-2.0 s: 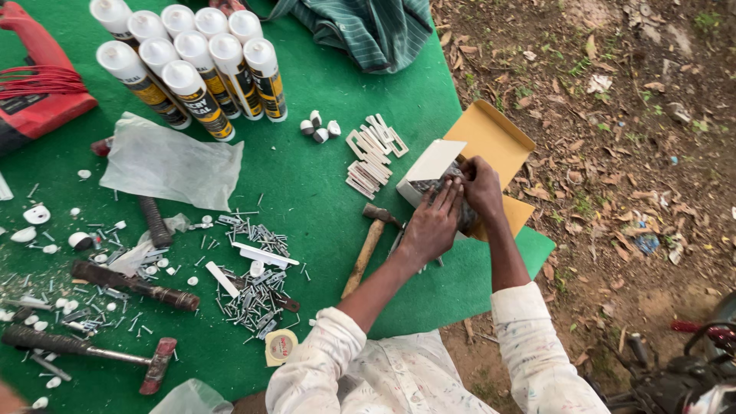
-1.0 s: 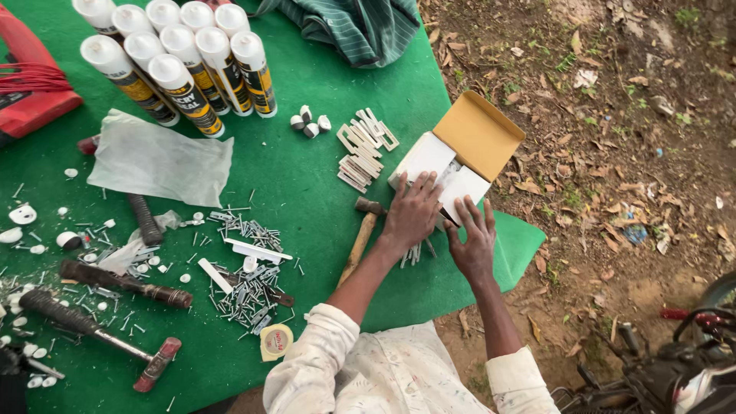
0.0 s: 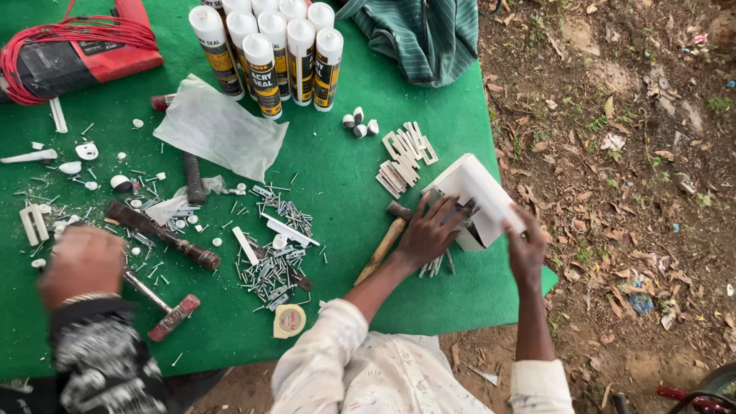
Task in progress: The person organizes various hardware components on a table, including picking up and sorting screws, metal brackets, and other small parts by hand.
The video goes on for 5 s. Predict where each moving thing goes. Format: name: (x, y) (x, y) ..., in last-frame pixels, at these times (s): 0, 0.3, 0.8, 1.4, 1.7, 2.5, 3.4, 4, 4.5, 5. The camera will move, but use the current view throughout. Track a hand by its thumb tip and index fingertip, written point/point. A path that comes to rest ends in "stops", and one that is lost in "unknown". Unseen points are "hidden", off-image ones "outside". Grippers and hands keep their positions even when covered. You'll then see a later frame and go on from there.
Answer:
white cardboard box: (471, 204) (473, 189) (474, 191) (476, 211) (478, 225) (451, 288) (458, 270) (466, 274) (439, 323) (439, 323)
yellow tape measure: (290, 320) (290, 320) (290, 320) (290, 320) (290, 320) hidden outside (333, 323) (331, 342) (331, 342)
left hand: (456, 233)/(466, 210) (448, 223)/(460, 204) (451, 224)/(459, 206) (454, 233)/(465, 219) (433, 247)/(441, 233) (302, 395)/(303, 377) outside/(272, 406) (338, 337)/(325, 319) (281, 404)/(278, 397) outside
right hand: (506, 226)/(513, 211) (479, 219)/(494, 201) (490, 217)/(491, 205) (506, 226)/(506, 216) (487, 256)/(489, 242) (457, 314)/(467, 265) (461, 278)/(492, 245) (468, 285)/(496, 250) (349, 365)/(328, 353) (333, 387)/(341, 378)

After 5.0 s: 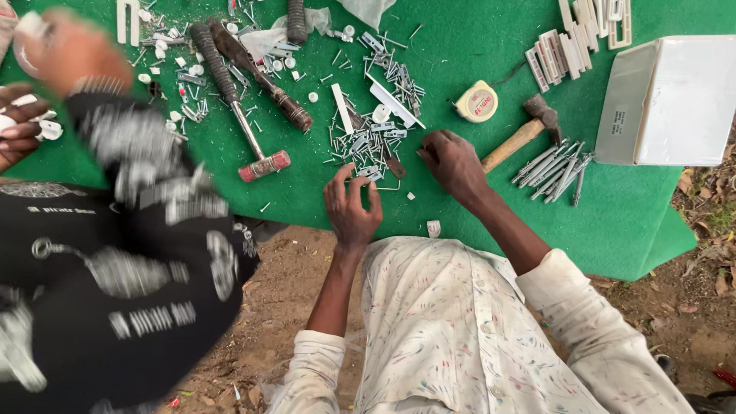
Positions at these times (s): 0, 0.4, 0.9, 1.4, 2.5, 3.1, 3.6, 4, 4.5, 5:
handful of small screws: hidden (454, 181) (452, 187) (447, 184) hidden (453, 181) (480, 179) (481, 178) (454, 172) (450, 175)
left hand: (371, 185)/(365, 182) (395, 157)/(384, 148) (386, 161)/(383, 157) (394, 151)/(396, 140) (409, 121)/(402, 113) (452, 157)/(448, 153) (395, 127)/(382, 122) (371, 118)/(376, 101) (445, 165)/(430, 147) (390, 139)/(380, 135)
right hand: (421, 152)/(430, 144) (453, 176)/(445, 171) (478, 162)/(451, 175) (472, 162)/(443, 174) (466, 170)/(459, 190) (462, 153)/(450, 159) (484, 154)/(472, 169) (487, 153)/(477, 168) (468, 148)/(448, 159) (450, 152)/(439, 165)

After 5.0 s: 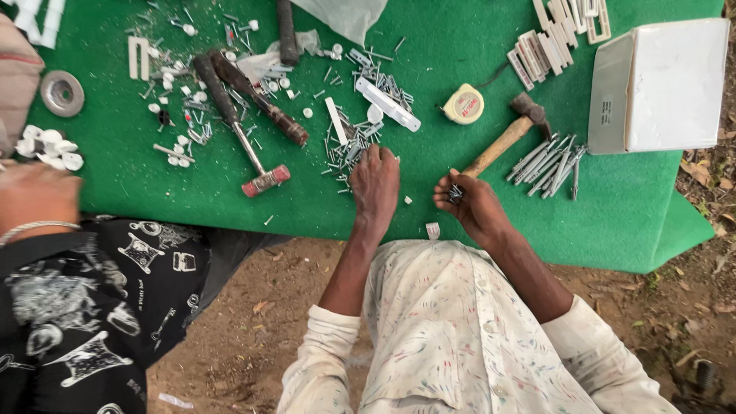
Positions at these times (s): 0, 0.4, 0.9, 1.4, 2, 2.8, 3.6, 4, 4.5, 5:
long white bracket with holes: (388, 103) (388, 103) (388, 103) (388, 103) (388, 103) (388, 103) (392, 121) (422, 178) (445, 180) (445, 180)
handful of small screws: (455, 193) (451, 194) (455, 202) (460, 203) (461, 203) (474, 212) (506, 228) (488, 192) (465, 147) hidden
left hand: (397, 160)/(387, 156) (443, 179)/(432, 180) (390, 143)/(373, 147) (380, 145)/(377, 139) (435, 179)/(430, 175) (377, 145)/(374, 138) (440, 155)/(427, 132) (455, 210)/(452, 190) (427, 219)/(442, 211) (386, 225)/(386, 220)
right hand: (455, 171)/(445, 184) (458, 166)/(442, 176) (456, 181)/(441, 192) (461, 181)/(446, 193) (467, 183)/(449, 194) (481, 191)/(462, 202) (503, 201)/(504, 223) (492, 189)/(481, 201) (444, 143)/(454, 149) (448, 139)/(447, 133)

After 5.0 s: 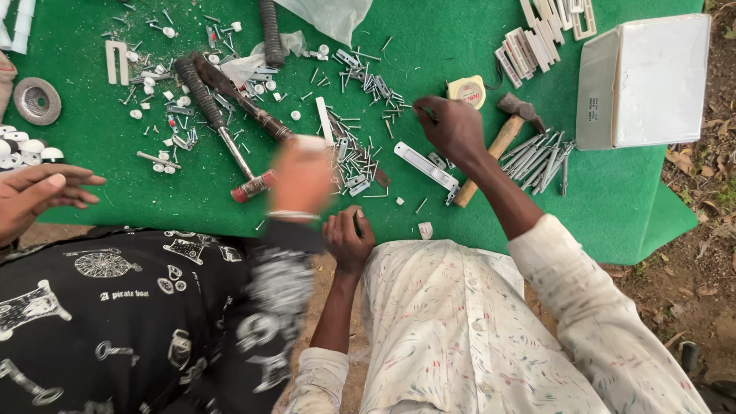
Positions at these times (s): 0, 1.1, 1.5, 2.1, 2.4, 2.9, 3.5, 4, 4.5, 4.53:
handful of small screws: hidden (441, 116) (443, 115) (445, 113) (451, 117) (461, 124) hidden hidden (436, 140) (436, 140)
left hand: (359, 211)/(358, 206) (371, 215)/(372, 212) (373, 213)/(372, 211) (371, 216)/(371, 213) (372, 215)/(372, 212) (375, 214)/(375, 210) stops
right hand: (418, 114)/(416, 106) (426, 121)/(417, 111) (420, 128)/(415, 116) (427, 116)/(428, 110) (422, 124)/(416, 118) (456, 99)/(455, 121) (379, 121)/(375, 115) (403, 140)/(414, 130) (425, 138)/(424, 151) (418, 140)/(419, 149)

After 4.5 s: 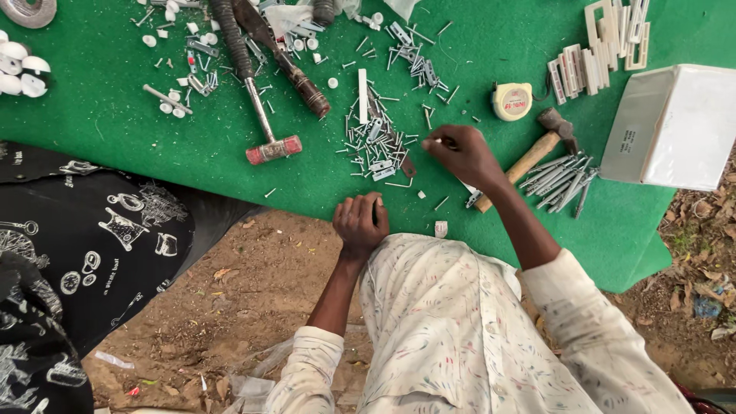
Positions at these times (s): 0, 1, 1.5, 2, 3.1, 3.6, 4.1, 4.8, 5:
handful of small screws: (449, 143) (438, 139) (432, 138) hidden hidden hidden hidden (453, 157) (458, 161)
right hand: (433, 139)/(431, 148) (415, 158)/(430, 147) (413, 140)/(410, 134) (418, 155)/(425, 145) (417, 156)/(416, 155) (400, 153)/(400, 146) (417, 166)/(430, 160) (431, 158)/(430, 165) (416, 181)/(411, 167)

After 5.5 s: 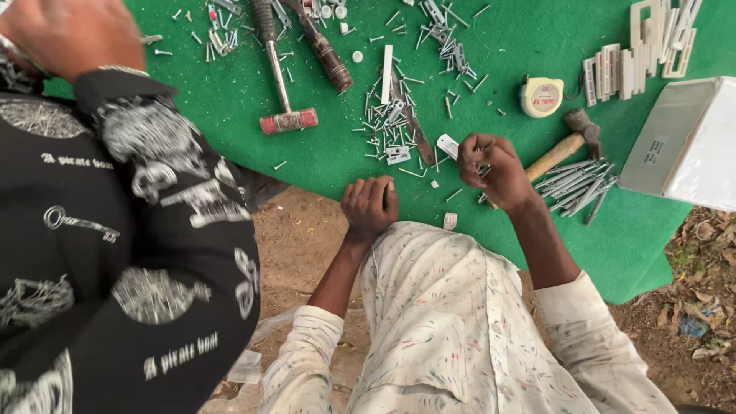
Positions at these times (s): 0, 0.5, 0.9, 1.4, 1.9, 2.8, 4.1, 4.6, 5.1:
handful of small screws: (482, 164) (474, 159) (467, 155) (460, 150) (471, 156) (496, 170) (447, 94) hidden hidden
right hand: (472, 154)/(469, 159) (425, 173)/(421, 158) (433, 146)/(424, 139) (441, 133)/(435, 141) (414, 157)/(411, 147) (508, 144)/(483, 171) (418, 99)/(424, 101) (426, 127)/(426, 128) (424, 110)/(435, 112)

